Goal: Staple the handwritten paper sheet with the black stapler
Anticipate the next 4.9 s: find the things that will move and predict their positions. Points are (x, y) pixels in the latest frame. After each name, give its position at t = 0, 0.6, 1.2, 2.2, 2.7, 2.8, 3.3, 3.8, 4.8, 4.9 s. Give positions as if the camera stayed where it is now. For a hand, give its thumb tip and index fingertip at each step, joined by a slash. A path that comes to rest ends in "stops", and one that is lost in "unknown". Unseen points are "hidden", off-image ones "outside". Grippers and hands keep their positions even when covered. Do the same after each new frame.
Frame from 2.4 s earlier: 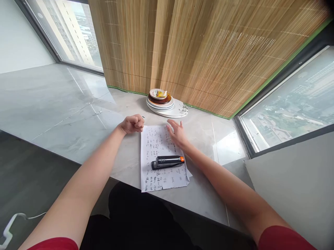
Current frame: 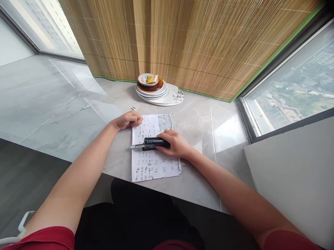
black stapler: (156, 144) (166, 130) (170, 127) (162, 140) stops
small strip of staples: hidden hidden (150, 117) (147, 118) (153, 127) (152, 128) (151, 129) (167, 119) (187, 113) (186, 113)
left hand: (138, 124)/(132, 124) (138, 100)/(151, 126) (149, 109)/(149, 125) (145, 115)/(146, 121) (153, 130)/(151, 135) (153, 130)/(147, 135) (152, 135)/(150, 133) (145, 107)/(146, 113) (129, 110)/(134, 107) (130, 110)/(135, 107)
right hand: (157, 147)/(155, 140) (168, 134)/(158, 130) (170, 133)/(161, 127) (161, 142)/(160, 137) (160, 142)/(151, 129) (158, 143)/(149, 131) (160, 142)/(149, 131) (172, 125)/(165, 118) (181, 124)/(179, 118) (182, 124)/(180, 118)

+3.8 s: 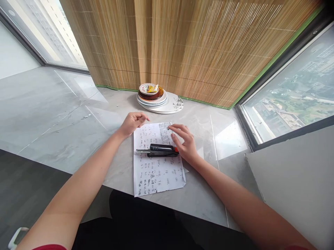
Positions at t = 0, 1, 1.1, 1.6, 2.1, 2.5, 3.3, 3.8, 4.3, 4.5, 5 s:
black stapler: (163, 151) (163, 151) (163, 151) (163, 151) (162, 150) (166, 142) (164, 143) stops
small strip of staples: (134, 117) (133, 117) (134, 117) (136, 112) (145, 115) (144, 119) (143, 128) (147, 142) (147, 142) (148, 143) hidden
small strip of staples: (169, 128) (188, 121) (187, 121) (182, 120) (178, 116) stops
left hand: (147, 116)/(148, 122) (131, 118)/(136, 116) (131, 118)/(136, 115) (135, 114)/(138, 113) (146, 116)/(147, 116) (144, 110)/(146, 118) (151, 128)/(149, 125) (151, 144)/(151, 143) (154, 144)/(153, 143) stops
right hand: (173, 134)/(167, 127) (183, 132)/(180, 126) (183, 132)/(181, 126) (178, 129)/(179, 123) (166, 147)/(163, 139) stops

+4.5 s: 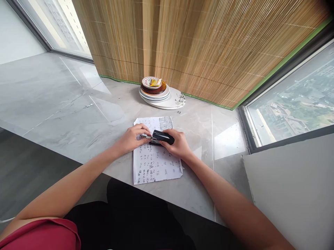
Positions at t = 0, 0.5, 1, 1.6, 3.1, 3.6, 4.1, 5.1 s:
black stapler: (162, 138) (161, 138) (161, 138) (161, 145) (180, 126) (184, 125) (186, 127) (183, 136)
left hand: (152, 139)/(151, 137) (150, 140)/(150, 137) (143, 139)/(142, 137) (147, 149)/(148, 119) (149, 160)/(161, 149) (166, 127)/(164, 131) (163, 146)/(171, 135) (163, 153)/(176, 147)
right hand: (161, 141)/(161, 136) (161, 141)/(160, 136) (160, 141)/(160, 136) (160, 148)/(158, 143) (178, 125)/(180, 122) (185, 122)/(185, 122) (182, 127)/(184, 123) (177, 138)/(173, 131)

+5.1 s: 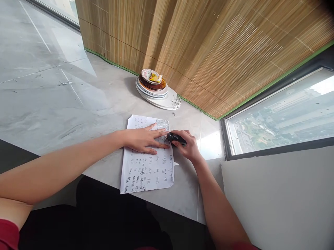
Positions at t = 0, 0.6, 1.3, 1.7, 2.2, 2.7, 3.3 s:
black stapler: (176, 139) (170, 141) (167, 141) (163, 141) (181, 139) (181, 126) (160, 139)
handwritten paper sheet: (148, 155) (149, 156) (149, 156) (149, 156) (149, 156) (149, 156) (163, 160)
left hand: (156, 154)/(170, 149) (156, 162)/(170, 152) (156, 163)/(169, 152) (156, 163)/(169, 153) (156, 162)/(169, 152) (141, 105)/(141, 120) (133, 95)/(132, 114)
right hand: (173, 140)/(170, 132) (169, 142)/(163, 136) (168, 142)/(160, 137) (168, 143)/(157, 139) (176, 140)/(177, 131) (178, 129)/(182, 128) (159, 145)/(162, 143)

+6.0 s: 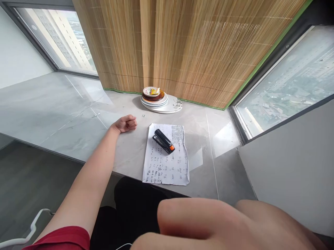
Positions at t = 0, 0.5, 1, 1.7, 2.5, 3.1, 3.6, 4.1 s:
black stapler: (164, 142) (164, 142) (163, 140) (160, 139) (156, 137) stops
handwritten paper sheet: (166, 155) (166, 155) (166, 155) (166, 155) (157, 156) (165, 153) stops
left hand: (135, 118)/(124, 120) (138, 115)/(127, 121) (153, 131)/(155, 129) (149, 129)/(154, 129) (153, 131)/(156, 127) (158, 130)/(156, 127) stops

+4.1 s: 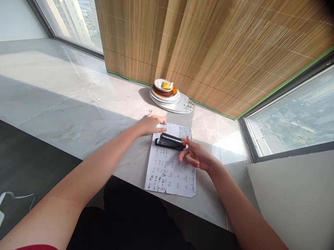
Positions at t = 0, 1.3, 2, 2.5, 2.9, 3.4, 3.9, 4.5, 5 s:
black stapler: (171, 142) (171, 141) (172, 142) (191, 131) (185, 133) (183, 137) (192, 133) (175, 150) (175, 152)
small strip of staples: hidden hidden hidden hidden hidden hidden (165, 119) (171, 125) (173, 131)
left hand: (166, 130)/(164, 126) (166, 129)/(164, 125) (165, 129)/(164, 125) (171, 125)/(169, 126) (171, 125)/(170, 127) (171, 123)/(169, 127) (169, 115)/(166, 120) (173, 126)/(169, 131) (175, 135)/(170, 137)
right hand: (185, 137)/(176, 143) (182, 136)/(179, 143) (172, 146)/(173, 139) (192, 137)/(190, 131) (188, 143)/(181, 138) (183, 146)/(176, 143) (192, 137)/(192, 132) (180, 148)/(176, 144) (178, 144)/(172, 133)

